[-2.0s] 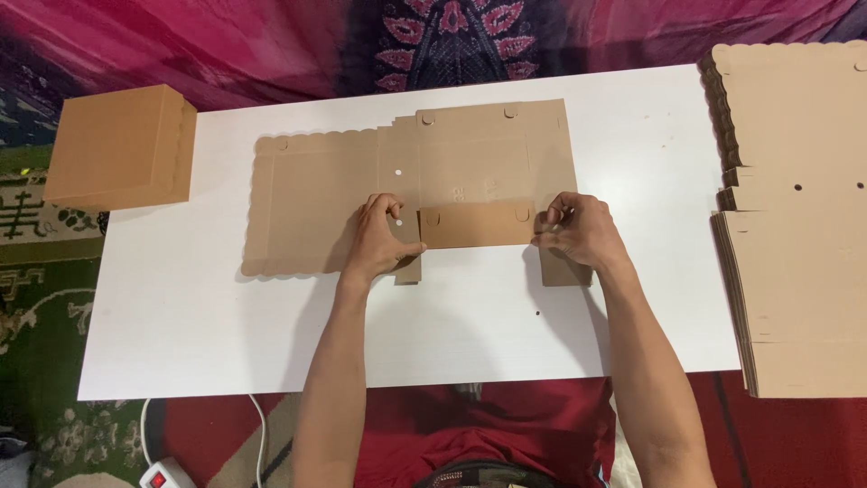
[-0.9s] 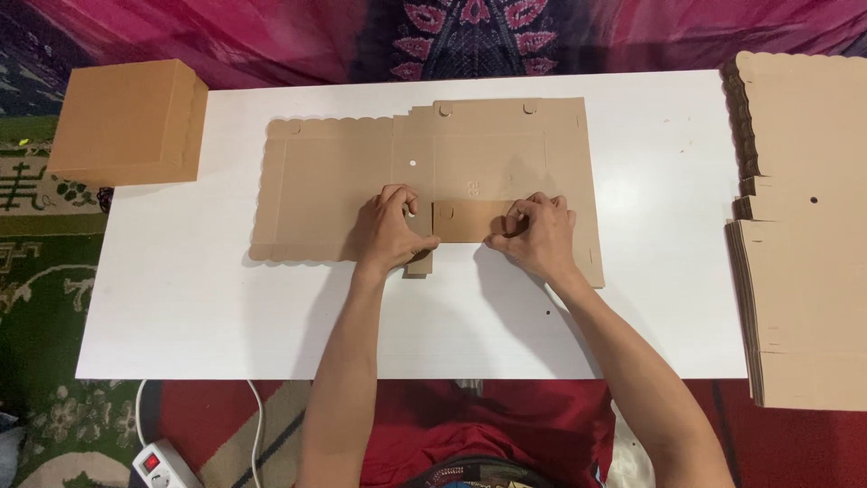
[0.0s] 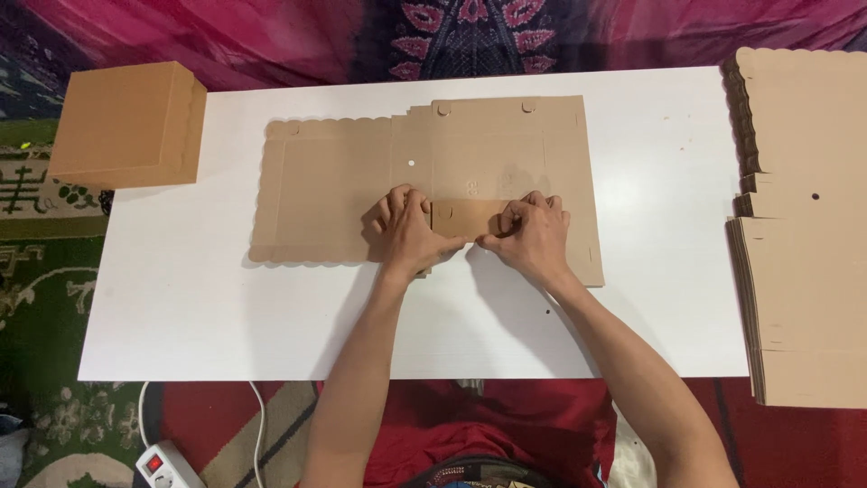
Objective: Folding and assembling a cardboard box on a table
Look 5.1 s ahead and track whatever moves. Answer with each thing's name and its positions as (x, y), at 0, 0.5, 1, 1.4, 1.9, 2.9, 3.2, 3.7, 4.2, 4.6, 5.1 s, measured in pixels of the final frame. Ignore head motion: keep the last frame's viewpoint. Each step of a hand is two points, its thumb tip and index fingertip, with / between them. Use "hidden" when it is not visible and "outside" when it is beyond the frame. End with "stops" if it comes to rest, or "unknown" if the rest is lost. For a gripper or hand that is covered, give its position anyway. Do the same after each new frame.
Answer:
left hand: (466, 243)/(430, 217) (449, 245)/(416, 215) (431, 246)/(409, 216) (432, 247)/(408, 218) (432, 245)/(408, 217) (479, 241)/(431, 196) (491, 245)/(438, 196) (485, 243)/(433, 196) (448, 248)/(418, 205) (433, 249)/(415, 211) (444, 247)/(425, 194)
right hand: (481, 243)/(504, 236) (496, 243)/(516, 233) (524, 242)/(536, 231) (541, 245)/(549, 231) (554, 246)/(559, 231) (499, 244)/(527, 232) (492, 244)/(526, 234) (502, 245)/(528, 232) (530, 244)/(544, 228) (548, 247)/(554, 231) (543, 247)/(550, 230)

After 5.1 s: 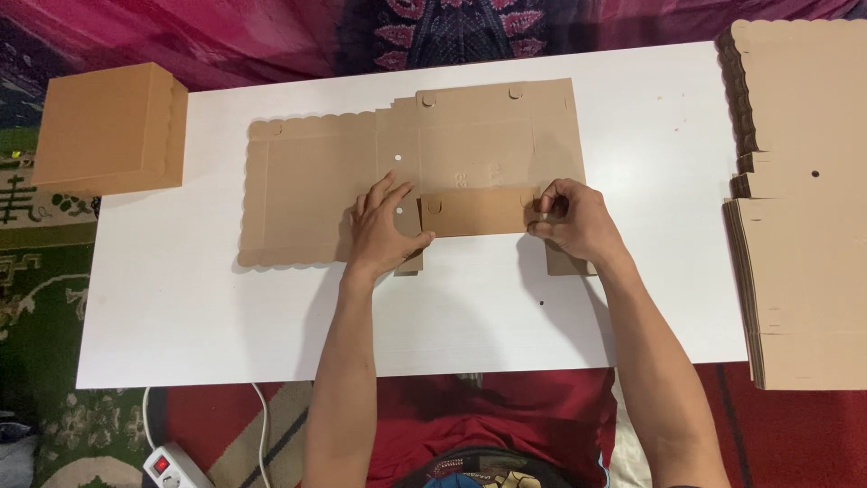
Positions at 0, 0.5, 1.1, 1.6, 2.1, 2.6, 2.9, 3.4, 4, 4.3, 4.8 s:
left hand: (433, 241)/(412, 187) (438, 244)/(419, 196) (473, 234)/(430, 190) (470, 235)/(435, 196) (469, 235)/(434, 196) (481, 235)/(438, 193) (480, 235)/(435, 190) (479, 234)/(433, 188) (479, 234)/(432, 190) (480, 234)/(433, 191) (466, 236)/(428, 189)
right hand: (535, 236)/(541, 219) (530, 233)/(538, 211) (501, 236)/(525, 201) (492, 235)/(520, 197) (490, 236)/(522, 195) (488, 238)/(521, 193) (486, 236)/(523, 189) (487, 236)/(522, 191) (488, 237)/(523, 191) (488, 236)/(523, 191) (497, 238)/(526, 190)

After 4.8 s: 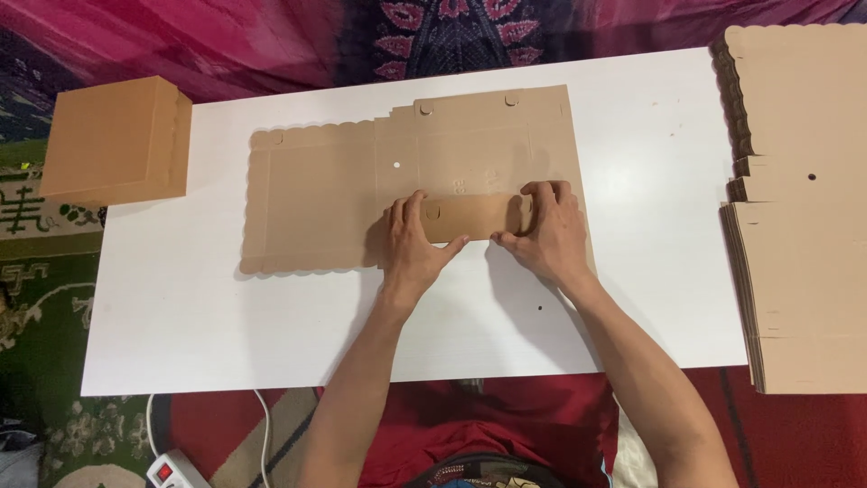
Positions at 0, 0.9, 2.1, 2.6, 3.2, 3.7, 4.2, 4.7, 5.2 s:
left hand: (465, 241)/(426, 195) (448, 243)/(416, 191) (436, 240)/(425, 191) (436, 236)/(430, 211) stops
right hand: (496, 242)/(524, 195) (520, 240)/(530, 199) (543, 237)/(532, 201) (540, 237)/(528, 208) (537, 236)/(526, 207) stops

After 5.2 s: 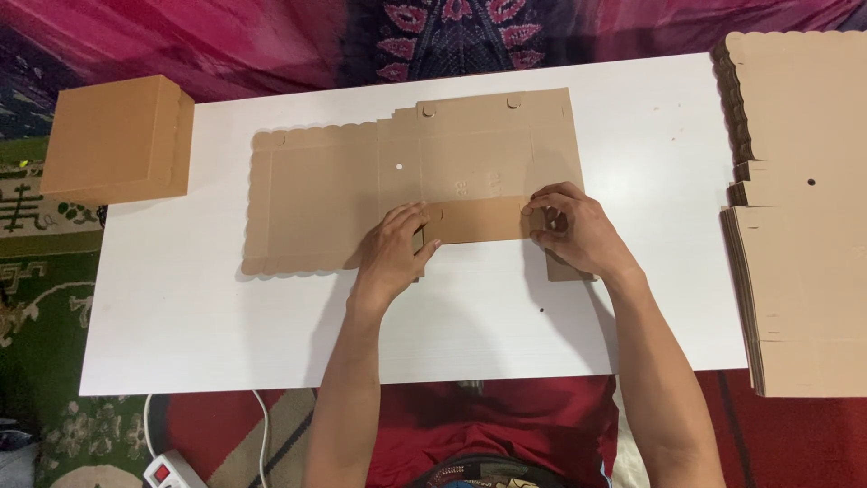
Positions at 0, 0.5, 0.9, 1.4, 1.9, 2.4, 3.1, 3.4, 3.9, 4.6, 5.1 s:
left hand: (437, 241)/(430, 220) (438, 241)/(432, 220) (441, 240)/(437, 222) (452, 241)/(442, 218) (472, 240)/(447, 223) (466, 240)/(440, 228) (464, 238)/(438, 224) stops
right hand: (535, 240)/(528, 211) (535, 241)/(525, 214) (527, 242)/(523, 216) (503, 241)/(516, 211) (481, 242)/(516, 219) (498, 239)/(519, 221) (511, 239)/(521, 223) stops

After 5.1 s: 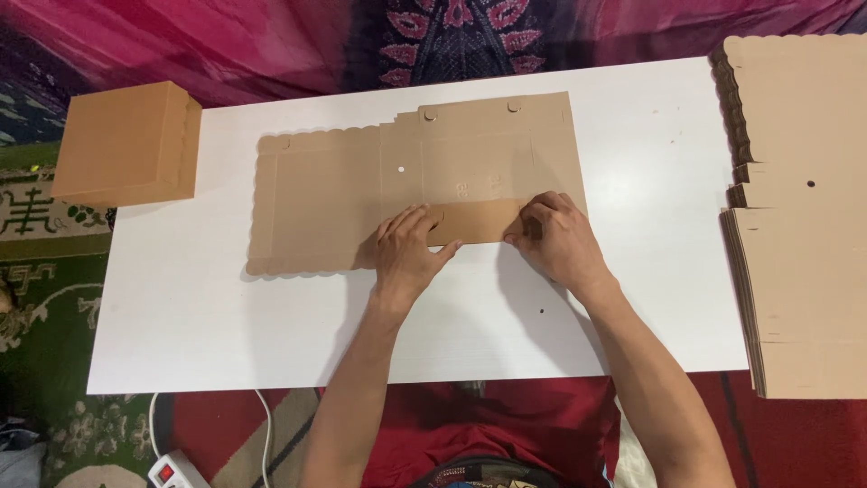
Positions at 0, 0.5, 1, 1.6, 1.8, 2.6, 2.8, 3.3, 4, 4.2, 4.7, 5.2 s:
left hand: (459, 242)/(438, 223) (442, 243)/(429, 227) (431, 245)/(425, 234) (428, 249)/(423, 227) (428, 249)/(420, 224) (459, 247)/(425, 205) (467, 246)/(426, 196) (482, 241)/(430, 189) (454, 246)/(416, 188) (443, 249)/(416, 192) (430, 249)/(415, 198) (435, 247)/(415, 203)
right hand: (513, 240)/(522, 223) (527, 240)/(527, 217) (541, 241)/(537, 212) (544, 243)/(542, 214) (543, 244)/(542, 217) (508, 243)/(532, 183) (497, 243)/(524, 184) (486, 243)/(518, 186) (513, 243)/(532, 184) (524, 243)/(538, 184) (542, 242)/(542, 188) (533, 240)/(539, 191)

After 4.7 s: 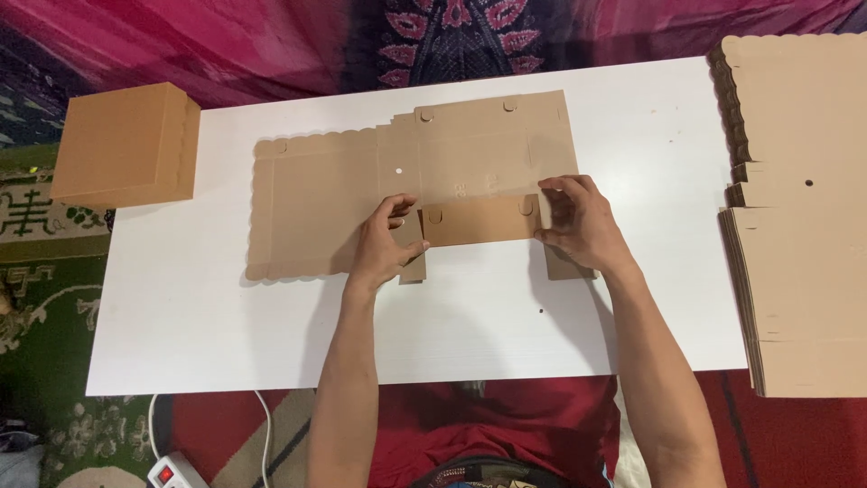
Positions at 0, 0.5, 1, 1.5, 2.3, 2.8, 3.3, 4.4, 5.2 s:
left hand: (429, 248)/(413, 197) (434, 247)/(414, 203) (446, 247)/(420, 203) (470, 244)/(428, 202) (474, 244)/(431, 204) (447, 248)/(419, 205) (433, 247)/(412, 211) (426, 247)/(406, 217) (456, 244)/(416, 214)
right hand: (541, 241)/(541, 187) (532, 240)/(538, 190) (508, 242)/(525, 193) (491, 244)/(518, 195) (489, 245)/(516, 196) (500, 242)/(525, 190) (526, 241)/(536, 194) (538, 237)/(544, 199) (508, 245)/(528, 192)

